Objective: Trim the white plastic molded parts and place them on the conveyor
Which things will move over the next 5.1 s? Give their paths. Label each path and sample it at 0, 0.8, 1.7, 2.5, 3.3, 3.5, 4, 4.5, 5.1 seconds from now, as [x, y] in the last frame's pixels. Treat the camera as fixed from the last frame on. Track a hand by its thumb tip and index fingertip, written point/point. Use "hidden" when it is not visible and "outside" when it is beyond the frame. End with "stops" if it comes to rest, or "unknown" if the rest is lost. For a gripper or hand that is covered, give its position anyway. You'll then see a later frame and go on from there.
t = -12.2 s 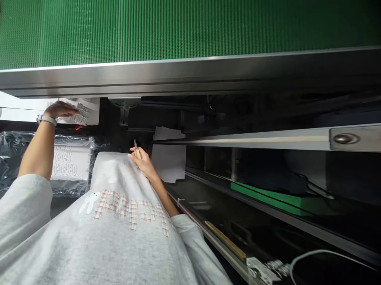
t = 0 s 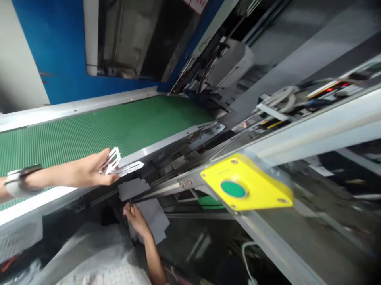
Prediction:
cutting pliers with beige handles: [130, 208] hidden [113, 270] [112, 281] [111, 264] [109, 263] [108, 259] [101, 268] [98, 261]
bunch of white plastic molded frames: [116, 163] [100, 270] outside outside outside outside outside outside outside
left hand: [117, 174]/[108, 168] [103, 276]/[103, 241] outside outside outside/[76, 283] outside/[77, 284] outside/[77, 273] outside/[77, 270] outside/[75, 259]

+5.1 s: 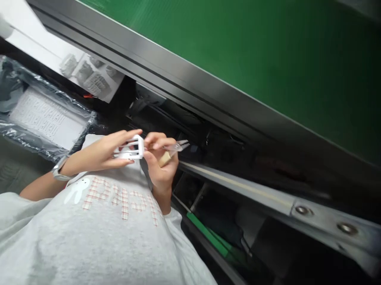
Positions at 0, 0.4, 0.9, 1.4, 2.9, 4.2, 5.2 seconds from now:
cutting pliers with beige handles: [171, 152] [156, 141] [138, 136] [138, 134] [98, 184] [99, 187] [107, 175]
bunch of white plastic molded frames: [130, 148] [132, 153] [121, 152] [120, 135] [86, 179] [82, 184] [89, 175]
left hand: [132, 160]/[144, 132] [139, 163]/[142, 140] [127, 158]/[122, 145] [123, 141]/[123, 130] [88, 183]/[86, 172] [83, 191]/[84, 177] [93, 182]/[91, 168]
right hand: [144, 152]/[154, 150] [137, 146]/[146, 145] [125, 145]/[132, 142] [130, 136]/[133, 131] [96, 186]/[98, 185] [95, 187]/[96, 187] [103, 176]/[105, 175]

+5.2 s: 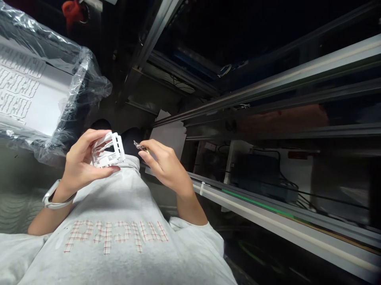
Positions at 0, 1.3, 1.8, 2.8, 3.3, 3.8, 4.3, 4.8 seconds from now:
cutting pliers with beige handles: [142, 148] [148, 168] stops
bunch of white plastic molded frames: [108, 151] [116, 157] [116, 159] stops
left hand: [120, 167]/[109, 134] [118, 158]/[107, 144] [118, 161]/[107, 148] [113, 156]/[109, 151] [114, 156]/[110, 149] [118, 157]/[110, 158] [115, 158]/[112, 150] [116, 161]/[110, 151]
right hand: [137, 150]/[136, 152] [142, 166]/[152, 157] [143, 167]/[152, 162] [140, 170]/[150, 162] [143, 168]/[150, 165] [141, 169]/[151, 163] [143, 169]/[151, 164] [139, 173]/[149, 165]

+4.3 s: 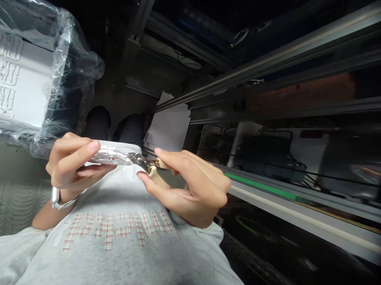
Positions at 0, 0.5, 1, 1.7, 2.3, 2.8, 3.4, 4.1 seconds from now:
cutting pliers with beige handles: [147, 164] [147, 164] [160, 152] [201, 115] [171, 125] [170, 142] [174, 140] [143, 154]
bunch of white plastic molded frames: [111, 154] [110, 155] [103, 157] [103, 148] [108, 145] [114, 148] [115, 148] [110, 151]
left hand: [109, 151]/[98, 144] [111, 155]/[96, 145] [120, 169]/[89, 140] [119, 169]/[107, 127] [122, 158]/[108, 127] [127, 165]/[122, 128] [128, 165]/[127, 131] [121, 166]/[119, 130]
right hand: [141, 163]/[151, 157] [137, 167]/[148, 159] [154, 167]/[147, 148] [168, 119]/[173, 115] [147, 126]/[155, 126] [130, 152]/[139, 146] [133, 147]/[146, 147] [133, 170]/[135, 143]

